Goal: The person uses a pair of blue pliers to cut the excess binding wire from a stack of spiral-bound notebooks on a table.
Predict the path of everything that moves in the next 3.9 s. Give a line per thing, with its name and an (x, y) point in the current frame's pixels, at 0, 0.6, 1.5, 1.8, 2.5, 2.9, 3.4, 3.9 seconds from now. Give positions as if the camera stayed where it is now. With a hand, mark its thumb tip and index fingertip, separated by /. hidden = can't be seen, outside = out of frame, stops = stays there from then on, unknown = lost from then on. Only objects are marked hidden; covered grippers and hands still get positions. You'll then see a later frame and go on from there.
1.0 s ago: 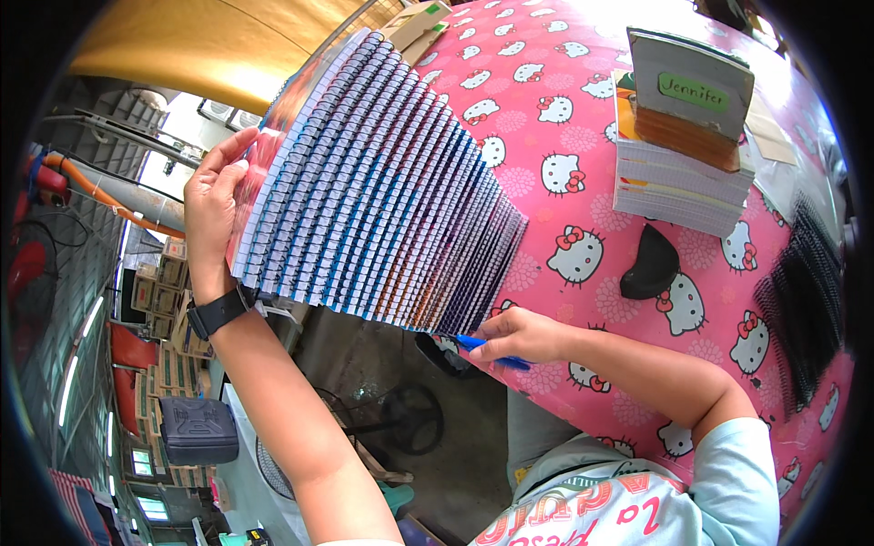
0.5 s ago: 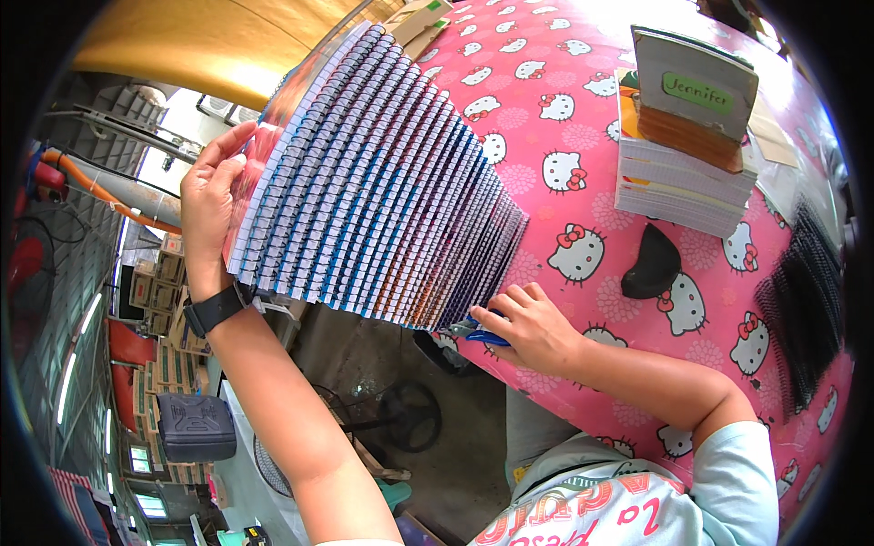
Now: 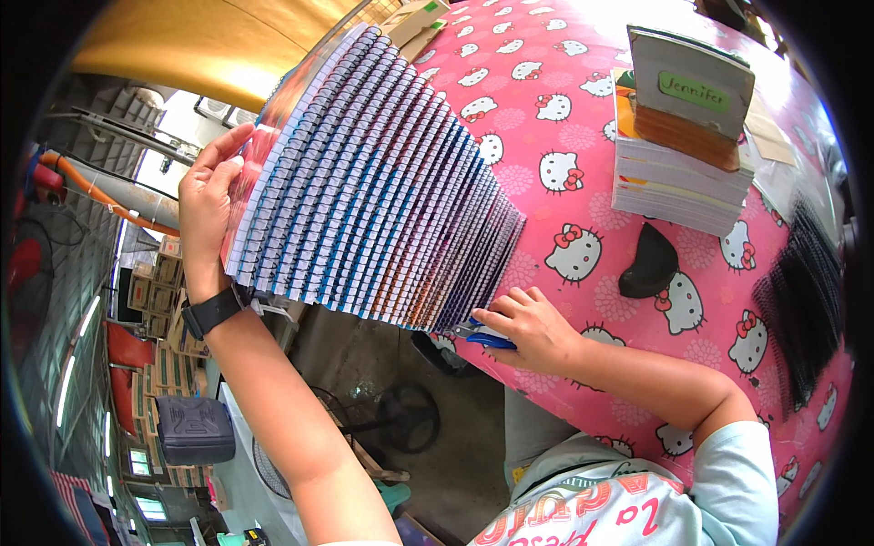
blue pliers: (479, 334) (482, 337) (493, 345) (489, 344) (490, 335) (499, 339) (502, 345) (494, 343)
right hand: (495, 349)/(479, 316) (498, 354)/(482, 318) (487, 351)/(487, 344) (501, 363)/(488, 324) (503, 352)/(484, 322) (510, 355)/(495, 320) (497, 353)/(496, 342) (508, 356)/(489, 322)

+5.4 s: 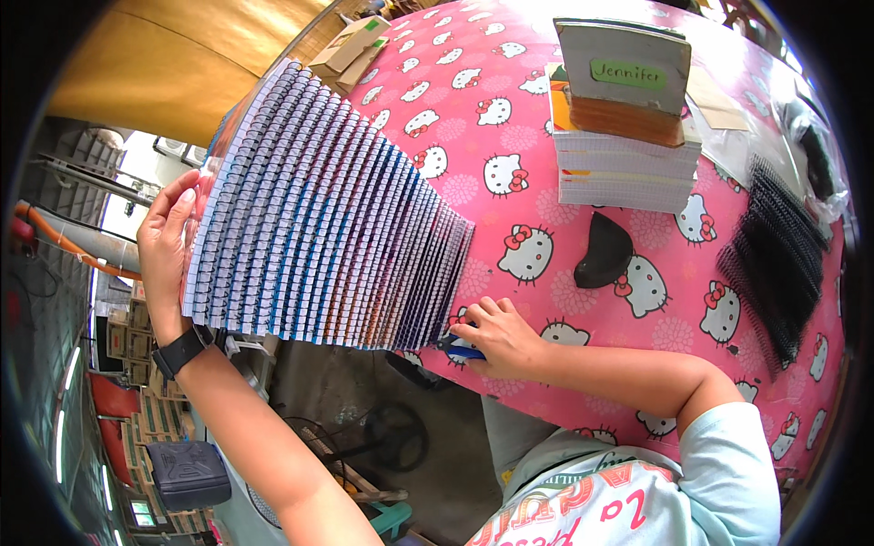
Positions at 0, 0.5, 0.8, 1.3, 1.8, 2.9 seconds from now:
blue pliers: (462, 348) (467, 339) (457, 347) (449, 348) (461, 343) (598, 298)
left hand: (186, 190)/(196, 174) (185, 192)/(194, 177) (187, 189)/(197, 175) (186, 189)/(196, 172) (190, 188)/(200, 172) (341, 310)/(358, 278)
right hand: (475, 362)/(460, 332) (450, 349)/(462, 344) (471, 361)/(464, 337) (462, 358)/(469, 341) (475, 357)/(469, 331) (464, 293)/(473, 263)

